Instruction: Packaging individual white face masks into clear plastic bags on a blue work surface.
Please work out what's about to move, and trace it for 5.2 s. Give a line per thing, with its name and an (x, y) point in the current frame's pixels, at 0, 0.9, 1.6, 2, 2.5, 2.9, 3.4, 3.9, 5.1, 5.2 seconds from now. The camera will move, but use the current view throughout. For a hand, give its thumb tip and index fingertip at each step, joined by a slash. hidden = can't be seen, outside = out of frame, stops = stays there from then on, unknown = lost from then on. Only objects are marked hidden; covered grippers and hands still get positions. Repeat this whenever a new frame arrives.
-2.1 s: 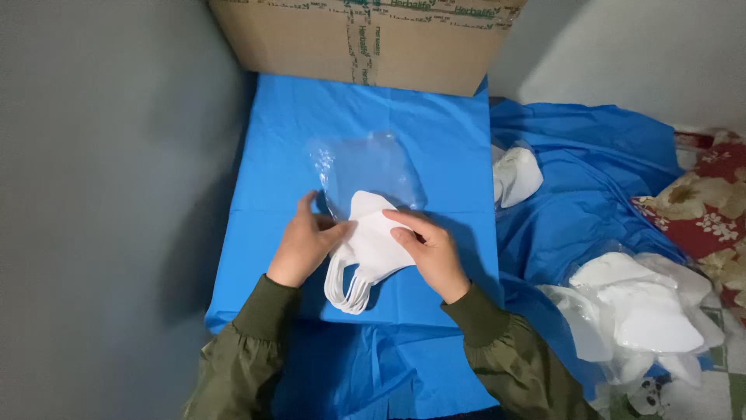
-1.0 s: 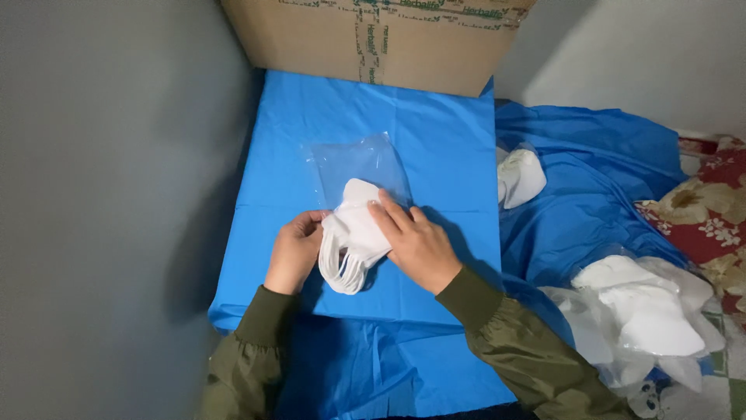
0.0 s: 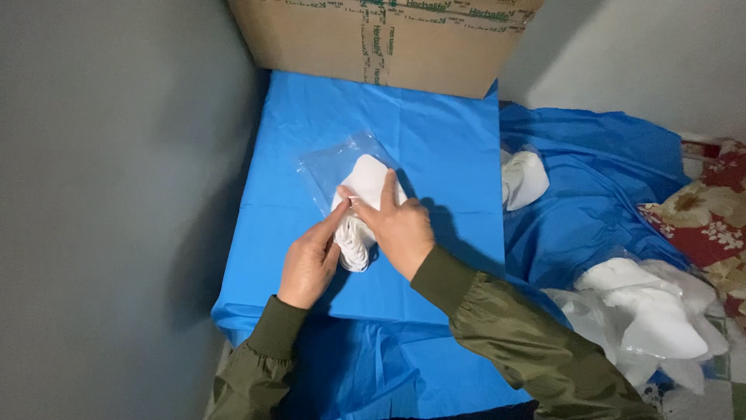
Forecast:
stack of white face masks: (366, 204) (358, 189) (351, 189) (346, 193) (348, 189) (347, 185) (342, 181) (345, 198) stops
clear plastic bag: (350, 184) (343, 179) (338, 177) (340, 183) (340, 182) (342, 180) (339, 184) (339, 198) stops
left hand: (336, 241)/(347, 204) (348, 214)/(354, 205) (351, 215)/(347, 188) (333, 238)/(285, 213) (348, 249)/(316, 214) (351, 239)/(304, 200) (349, 236)/(305, 212) (328, 250)/(301, 226) (337, 258)/(343, 236) (336, 250)/(344, 225)
right hand: (361, 210)/(348, 190) (393, 219)/(382, 172) (378, 222)/(373, 181) (360, 214)/(337, 196) (354, 207)/(331, 183) (357, 205)/(335, 175) (348, 202)/(321, 171) (369, 231)/(334, 200) (368, 242)/(354, 209) (365, 243)/(354, 210)

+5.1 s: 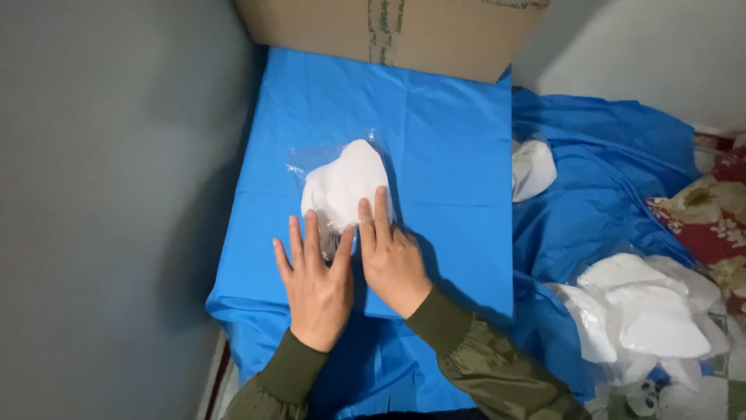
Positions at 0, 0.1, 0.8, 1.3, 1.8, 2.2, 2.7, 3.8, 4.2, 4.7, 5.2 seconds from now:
stack of white face masks: (346, 189) (347, 190) (352, 195) (356, 198) (351, 192) (357, 198) (357, 198) (359, 197) (356, 217) (437, 287) (697, 301)
clear plastic bag: (344, 190) (345, 191) (350, 193) (355, 201) (352, 202) (356, 206) (354, 208) (356, 197) (355, 216) (434, 286) (695, 301)
left hand: (343, 251)/(350, 229) (342, 243)/(351, 217) (340, 255)/(331, 233) (335, 234)/(328, 207) (323, 245)/(322, 231) (335, 246)/(339, 219) (334, 249)/(349, 236) (342, 231)/(299, 189) (361, 251)/(355, 219) (426, 332)/(435, 285) (397, 279)/(381, 232)
right hand: (375, 235)/(361, 200) (372, 236)/(361, 201) (370, 262)/(364, 234) (359, 290)/(351, 261) (363, 289)/(354, 264) (382, 283)/(374, 262) (409, 279)/(387, 248) (402, 223)/(403, 224) (404, 232)/(404, 217) (462, 315)/(462, 271) (708, 334)/(743, 316)

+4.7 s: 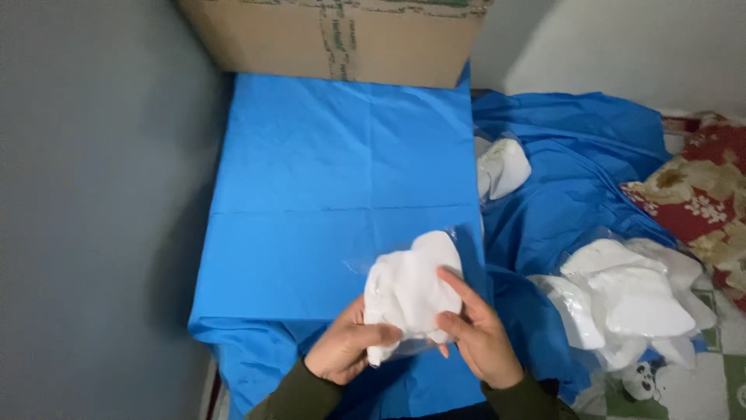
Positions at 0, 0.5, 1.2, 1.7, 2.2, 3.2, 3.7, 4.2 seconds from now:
stack of white face masks: (413, 289) (668, 279) (658, 306) stops
clear plastic bag: (413, 289) (667, 279) (657, 308) stops
stack of white face masks: hidden (479, 228) (479, 228) (501, 230) (523, 231) (356, 223) (362, 242) (364, 247)
clear plastic bag: hidden (479, 228) (479, 228) (500, 230) (519, 231) (356, 215) (358, 196) (277, 161)
left hand: (401, 334)/(410, 288) (372, 285)/(352, 241) (317, 263)/(309, 236) (327, 268)/(320, 244) (326, 271)/(320, 248) (328, 186)/(328, 183) (317, 165)/(320, 160) (234, 118)/(172, 101)
right hand: (439, 314)/(437, 271) (679, 311)/(710, 289) (557, 257)/(583, 239) (473, 226)/(480, 226) (513, 236)/(525, 232) (379, 238)/(384, 204) (378, 243)/(386, 204) (378, 238)/(394, 199)

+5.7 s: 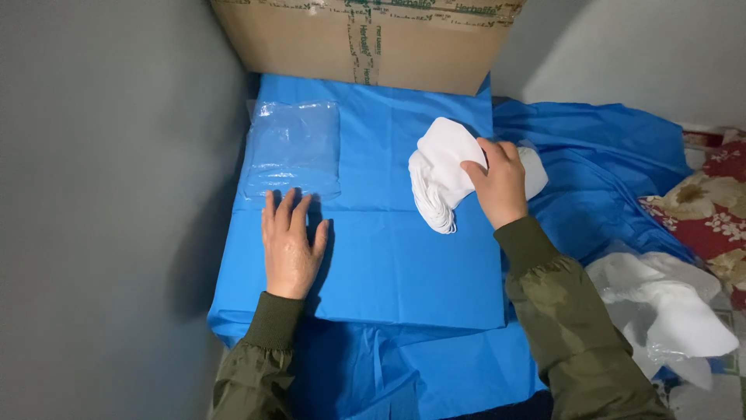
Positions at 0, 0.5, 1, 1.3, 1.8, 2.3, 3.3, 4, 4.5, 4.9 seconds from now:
white face mask: (450, 149) (454, 148) (386, 224) (381, 222) (378, 222) (381, 222) (381, 222) hidden hidden hidden
white face mask: hidden hidden (453, 155) (453, 155) (453, 155) (453, 155) (450, 151) (380, 216) stops
left hand: (326, 221)/(309, 199) (317, 217)/(309, 199) (354, 246)/(337, 210) (330, 236)/(335, 223) (322, 236)/(329, 226) (334, 238)/(332, 218) (331, 232)/(328, 218) (330, 235)/(327, 210) (327, 240)/(331, 225) (329, 237)/(328, 222)
right hand: (465, 161)/(481, 141) (479, 157)/(484, 160) (420, 235)/(415, 214) (410, 229)/(406, 201) (412, 229)/(402, 218) (469, 178)/(476, 157) (476, 155)/(479, 152) (415, 229)/(416, 194) (406, 230)/(398, 211) (413, 224)/(406, 210)

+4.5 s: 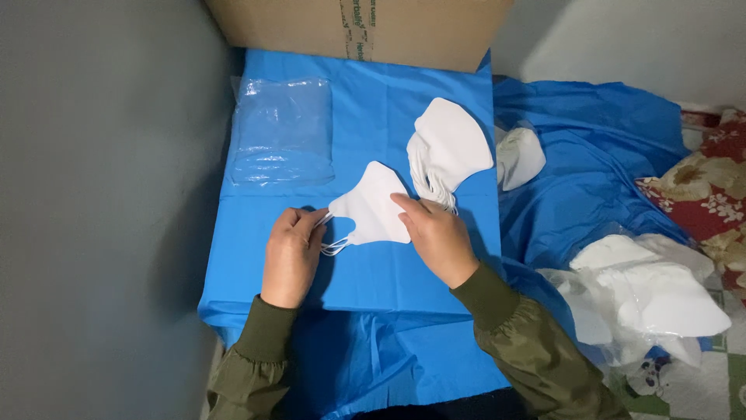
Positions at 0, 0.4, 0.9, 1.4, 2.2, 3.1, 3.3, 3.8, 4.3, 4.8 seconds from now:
white face mask: (453, 135) (453, 135) (453, 135) (448, 131) (381, 194) (374, 208) stops
left hand: (320, 227)/(324, 211) (322, 224)/(321, 209) (324, 218)/(318, 202) (321, 217)/(318, 203) (337, 226)/(323, 191) (317, 222)/(323, 211) (323, 223)/(322, 210) (326, 219)/(317, 203) stops
right hand: (403, 215)/(394, 195) (410, 209)/(403, 194) (460, 150)/(491, 116) (469, 146)/(481, 128) (421, 211)/(420, 175) (407, 218)/(398, 203) (407, 216)/(400, 202) (463, 150)/(495, 114) (461, 153)/(483, 125) (475, 139)/(477, 138)

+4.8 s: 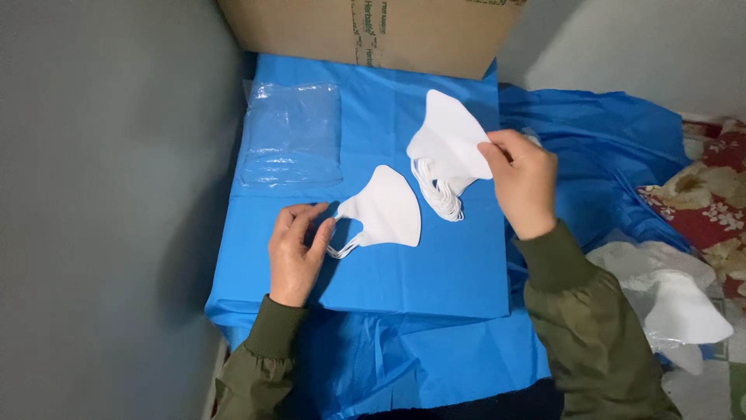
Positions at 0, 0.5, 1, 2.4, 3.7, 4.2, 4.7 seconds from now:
white face mask: (450, 135) (392, 190) (382, 207) (385, 210) hidden hidden hidden
white face mask: hidden (459, 141) (459, 141) (455, 138) (382, 207) stops
left hand: (330, 218)/(324, 205) (345, 228)/(327, 186) (328, 228)/(333, 211) (333, 217)/(327, 205) (333, 229)/(334, 207) (339, 226)/(330, 205) (338, 221)/(329, 203)
right hand: (481, 144)/(483, 143) (431, 213)/(433, 174) (413, 218)/(402, 198) (469, 156)/(486, 130) (413, 215)/(404, 192) (416, 217)/(408, 202) (466, 151)/(493, 118)

